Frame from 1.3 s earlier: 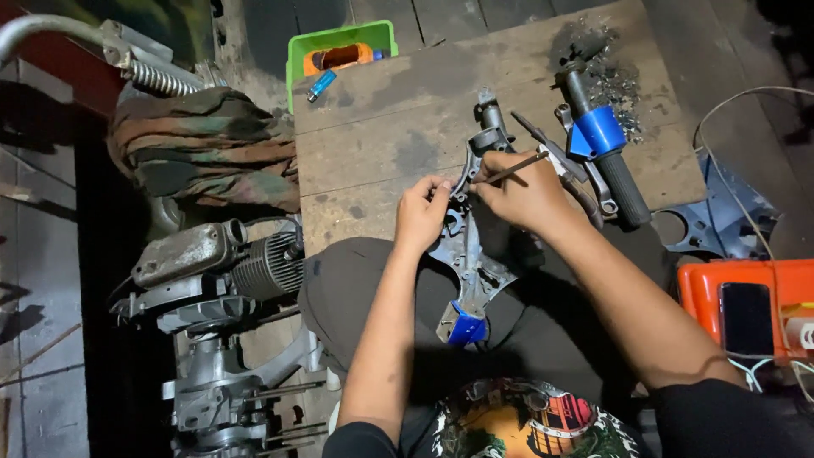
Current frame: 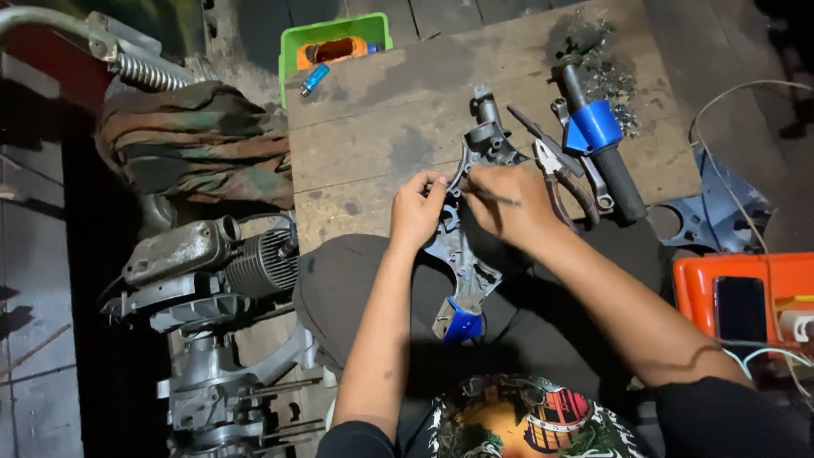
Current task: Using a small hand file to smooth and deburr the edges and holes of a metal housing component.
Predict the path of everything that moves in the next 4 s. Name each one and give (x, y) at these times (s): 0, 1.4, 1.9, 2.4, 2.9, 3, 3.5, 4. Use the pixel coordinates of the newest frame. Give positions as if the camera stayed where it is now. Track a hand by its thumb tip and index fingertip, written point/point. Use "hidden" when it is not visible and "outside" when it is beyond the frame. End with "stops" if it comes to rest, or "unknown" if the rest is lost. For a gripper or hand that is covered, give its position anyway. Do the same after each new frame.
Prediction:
thin metal hand file: (490, 196) (504, 202) (498, 184) (503, 163) (505, 145) (500, 157) (474, 193) (484, 189)
right hand: (467, 198)/(475, 196) (482, 198)/(478, 197) (477, 193)/(475, 187) (478, 182)/(478, 175) (472, 177)/(483, 169) (471, 180)/(484, 173) (465, 193)/(473, 189) (467, 187)/(480, 189)

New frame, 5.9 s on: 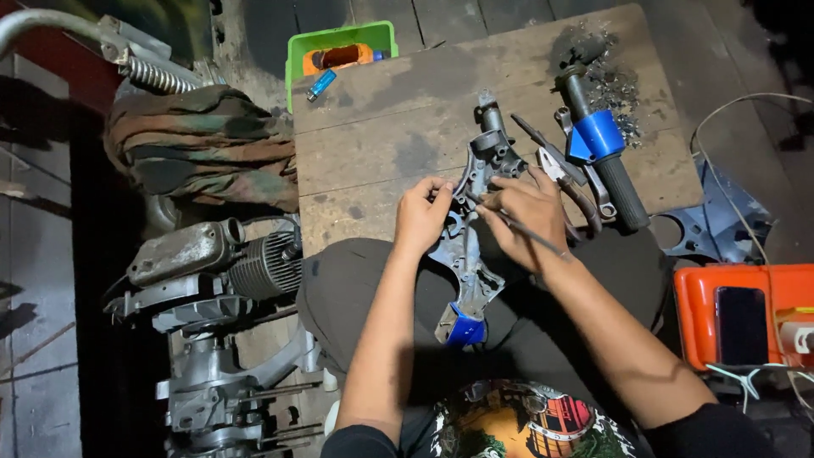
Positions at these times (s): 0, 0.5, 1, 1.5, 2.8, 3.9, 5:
thin metal hand file: (519, 226) (508, 178) (513, 133) (534, 137) (554, 178) (512, 246) (561, 180)
right hand: (478, 209)/(490, 210) (480, 196)/(478, 184) (479, 172)/(484, 168) (486, 175)/(496, 172) (506, 174)/(505, 167) (480, 221)/(480, 198) (503, 178)/(504, 173)

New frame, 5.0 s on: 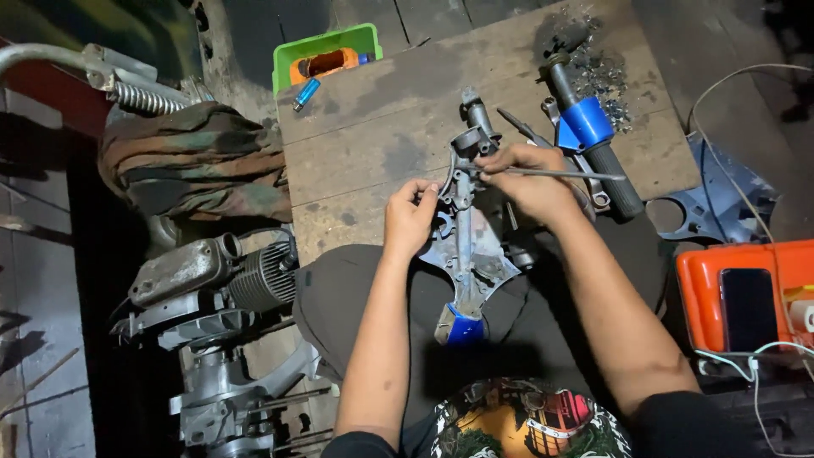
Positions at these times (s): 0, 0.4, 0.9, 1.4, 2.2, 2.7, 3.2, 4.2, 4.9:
thin metal hand file: (544, 173) (544, 193) (506, 175) (536, 160) (549, 154) (464, 128) (447, 220) (534, 157) (529, 113)
right hand: (486, 175)/(486, 170) (491, 185)/(489, 177) (478, 170)/(468, 172) (490, 169)/(484, 163) (487, 166)/(481, 160) (460, 158)/(451, 135) (442, 194)/(448, 191) (478, 154)/(482, 155) (477, 146)/(482, 146)

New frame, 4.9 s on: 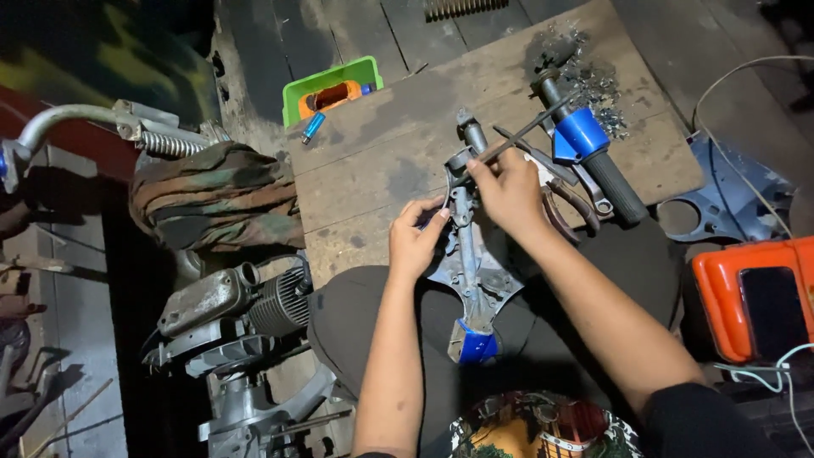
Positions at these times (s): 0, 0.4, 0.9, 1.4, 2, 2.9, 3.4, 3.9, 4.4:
thin metal hand file: (521, 131) (505, 141) (521, 134) (506, 141) (502, 134) (527, 158) (497, 148) (516, 170) (510, 192)
right hand: (473, 166)/(479, 165) (467, 169)/(475, 165) (476, 166)/(482, 166) (468, 167)/(477, 167) (466, 168)/(481, 174) (472, 170)/(479, 174) (463, 168)/(476, 176) (468, 179)/(474, 182) (470, 189)/(472, 189)

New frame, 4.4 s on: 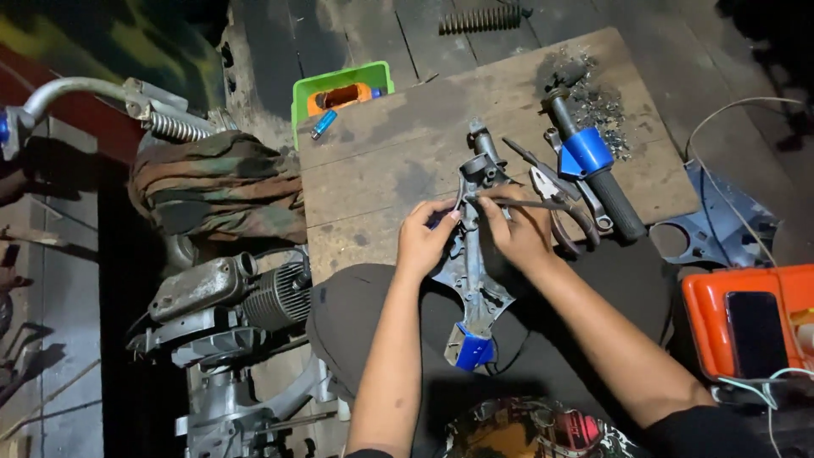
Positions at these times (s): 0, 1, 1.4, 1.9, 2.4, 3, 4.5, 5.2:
thin metal hand file: (519, 202) (505, 213) (515, 211) (510, 219) (516, 223) (576, 196) (506, 204) (578, 210)
right hand: (481, 196)/(483, 198) (473, 203)/(486, 208) (473, 203)/(486, 205) (478, 210)/(484, 206) (483, 209)/(482, 208) (557, 200)/(547, 191) (468, 199)/(472, 197) (521, 212)/(523, 215)

